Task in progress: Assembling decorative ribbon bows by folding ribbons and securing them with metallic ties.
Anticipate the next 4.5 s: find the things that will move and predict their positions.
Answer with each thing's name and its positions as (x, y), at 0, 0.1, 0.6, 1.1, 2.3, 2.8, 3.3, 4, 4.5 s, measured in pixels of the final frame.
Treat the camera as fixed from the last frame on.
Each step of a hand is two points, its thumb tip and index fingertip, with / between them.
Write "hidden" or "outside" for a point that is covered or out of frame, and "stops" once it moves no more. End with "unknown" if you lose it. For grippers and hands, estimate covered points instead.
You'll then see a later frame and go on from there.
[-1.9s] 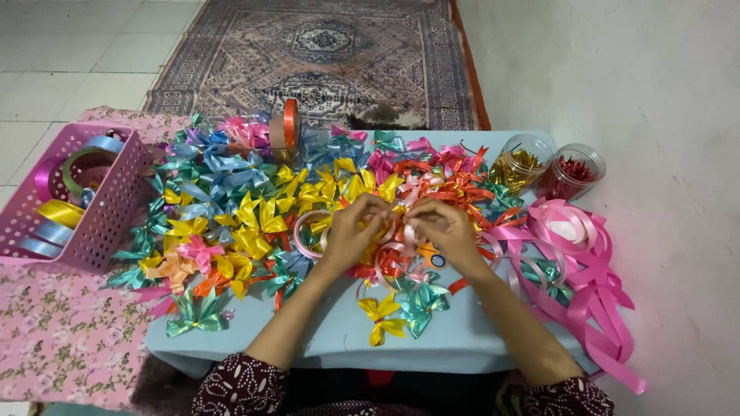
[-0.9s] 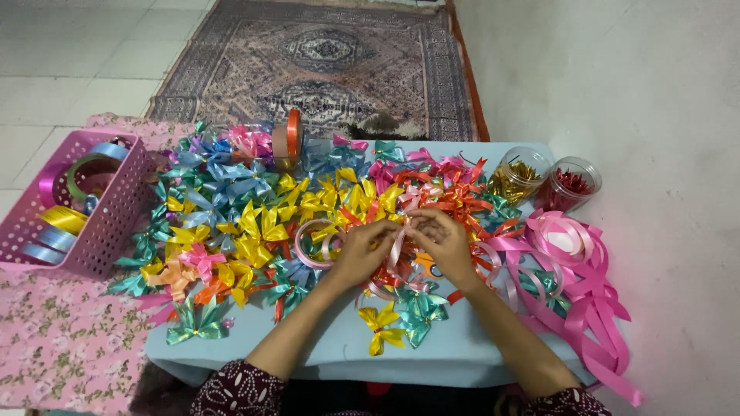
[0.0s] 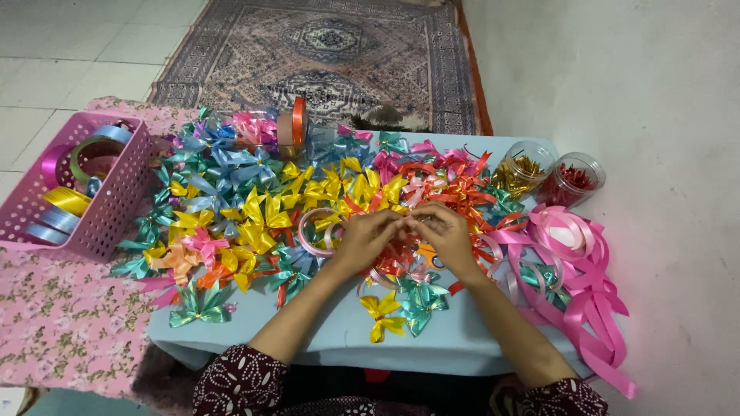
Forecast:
light pink ribbon: (404, 223) (404, 223) (406, 223) (407, 226) (423, 217) (446, 201) (461, 193) (476, 195) (479, 192)
left hand: (401, 224)/(407, 224) (401, 224)/(407, 224) (402, 226)/(407, 225) (409, 234)/(414, 229) (408, 235)/(415, 243) (402, 224)/(407, 235) (391, 215)/(401, 219) (399, 228)/(407, 225) (394, 223)/(400, 217)
right hand: (408, 223)/(407, 214) (408, 222)/(408, 212) (410, 221)/(409, 213) (414, 220)/(412, 214) (445, 201)/(445, 199) (504, 171)/(504, 170) (532, 169)/(537, 166) (551, 164)/(557, 162) (566, 166)/(570, 162)

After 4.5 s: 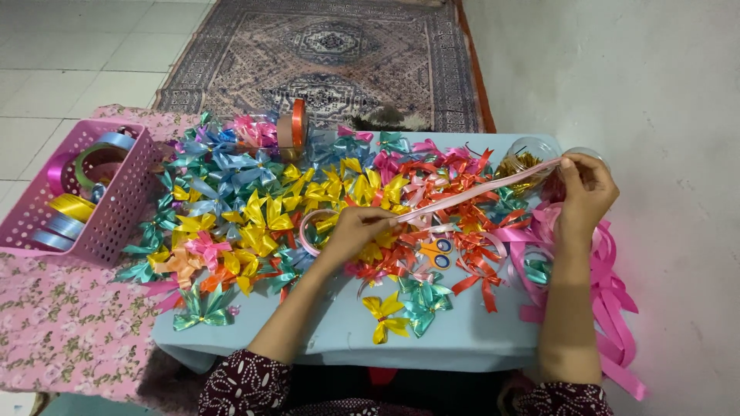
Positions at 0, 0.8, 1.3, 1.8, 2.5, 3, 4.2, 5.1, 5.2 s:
light pink ribbon: (476, 191) (482, 201) (484, 201) (483, 202) (416, 208) (384, 200) (376, 195) (405, 219) (405, 219)
left hand: (392, 223)/(398, 217) (400, 242)/(403, 237) (397, 250)/(411, 250) (387, 259)/(415, 249) (387, 227)/(398, 203) (368, 203)/(372, 180) (377, 213)/(384, 187) (395, 239)/(411, 219) (395, 239)/(411, 218)
right hand: (563, 163)/(567, 159) (569, 163)/(573, 158) (570, 160)/(574, 156) (573, 158)/(577, 154) (486, 183)/(488, 176) (429, 255)/(425, 243) (439, 260)/(421, 235) (442, 262)/(423, 243) (442, 262)/(424, 244)

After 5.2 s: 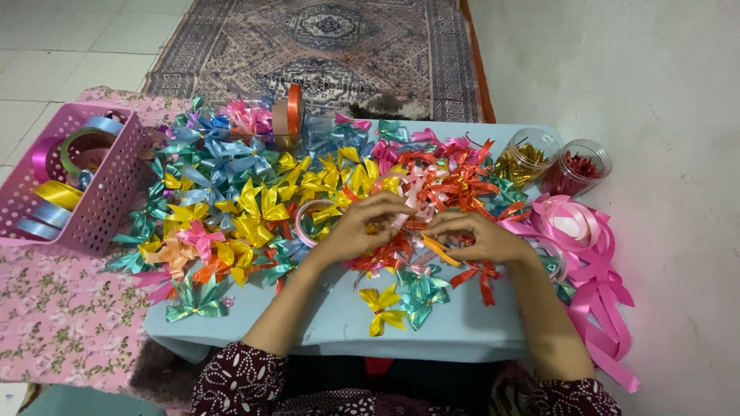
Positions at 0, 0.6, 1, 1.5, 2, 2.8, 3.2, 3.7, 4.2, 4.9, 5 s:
light pink ribbon: (407, 211) (404, 208) (407, 205) (415, 218) (417, 233) (454, 194) (498, 197) (444, 206) (425, 214) (424, 222) (425, 225)
small orange scissors: (435, 246) (434, 244) (437, 250) (435, 261) stops
left hand: (396, 232)/(413, 211) (389, 224)/(404, 204) (392, 222)/(404, 200) (396, 244)/(416, 239) (395, 244)/(414, 244) (395, 223)/(404, 197) (396, 223)/(401, 192) (399, 223)/(402, 191) (397, 221)/(408, 197) (409, 236)/(428, 223) (411, 241)/(430, 227)
right hand: (444, 256)/(425, 237) (448, 250)/(430, 233) (450, 254)/(437, 246) (430, 221)/(419, 204) (424, 236)/(423, 232) (499, 177)/(500, 178) (527, 174)/(540, 176) (496, 194)/(490, 191) (452, 211)/(451, 211) (418, 231)/(426, 228) (419, 228)/(426, 234)

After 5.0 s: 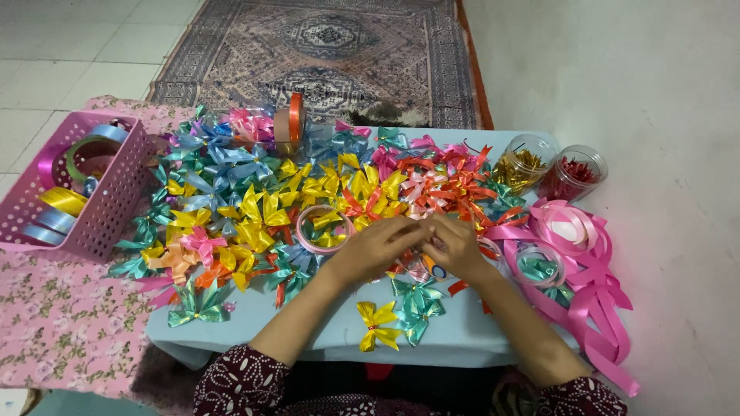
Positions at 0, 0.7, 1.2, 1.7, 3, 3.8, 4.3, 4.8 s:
light pink ribbon: (423, 226) (414, 232) (414, 234) (413, 238) (412, 226) (403, 231) (404, 222) (406, 221)
left hand: (410, 242)/(428, 229) (404, 229)/(411, 236) (408, 236)/(413, 246) (407, 237)/(407, 242) (392, 215)/(392, 209) (381, 209)/(394, 205) (404, 228)/(405, 214) (403, 228)/(403, 216)
right hand: (418, 230)/(425, 236) (428, 242)/(422, 234) (427, 245)/(421, 239) (419, 241)/(420, 236) (439, 233)/(427, 232) (406, 225)/(406, 220) (405, 220)/(403, 204) (404, 221)/(407, 214)

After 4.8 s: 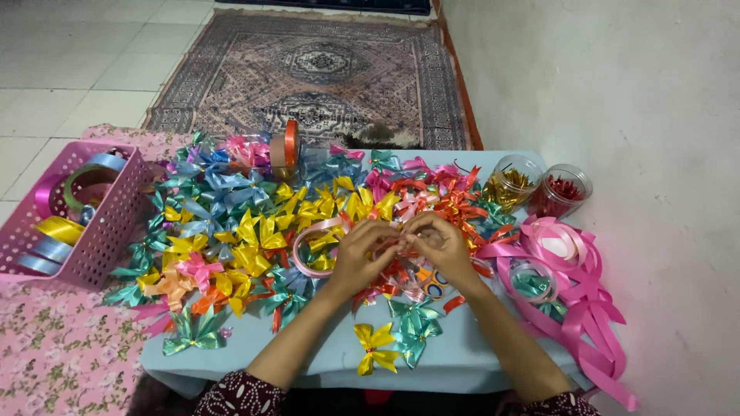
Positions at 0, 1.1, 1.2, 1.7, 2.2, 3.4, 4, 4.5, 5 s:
left hand: (401, 246)/(400, 235) (399, 243)/(397, 240) (399, 244)/(397, 240) (398, 242)/(399, 238) (394, 240)/(395, 228) (397, 236)/(403, 232) (396, 235)/(400, 233) (403, 244)/(407, 240) (402, 249)/(400, 258)
right hand: (401, 240)/(404, 232) (401, 239)/(401, 234) (401, 241)/(402, 235) (404, 238)/(402, 233) (403, 236)/(403, 227) (402, 233)/(401, 224) (405, 231)/(402, 225) (407, 230)/(403, 226) (419, 226)/(415, 225)

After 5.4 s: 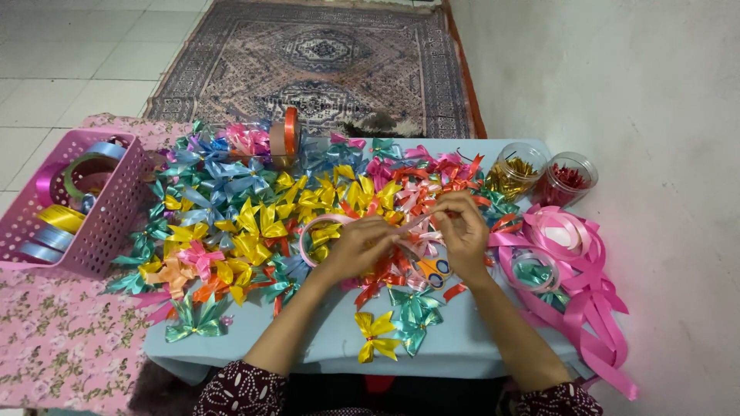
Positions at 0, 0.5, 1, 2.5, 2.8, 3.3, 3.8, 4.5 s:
light pink ribbon: (414, 223) (406, 218) (425, 216) (445, 201) (445, 199) (452, 200) (460, 200) (469, 202)
left hand: (396, 238)/(403, 238) (383, 229)/(386, 226) (389, 241)/(392, 237) (390, 231)/(391, 228) (389, 231)/(396, 221) (391, 234)/(393, 230) (392, 238)/(395, 234) (394, 248)/(402, 244)
right hand: (434, 210)/(432, 209) (441, 204)/(439, 205) (470, 190)/(467, 192) (504, 171)/(506, 169) (509, 170)/(510, 169) (521, 167)/(525, 162) (532, 164)/(535, 160) (549, 160)/(552, 159)

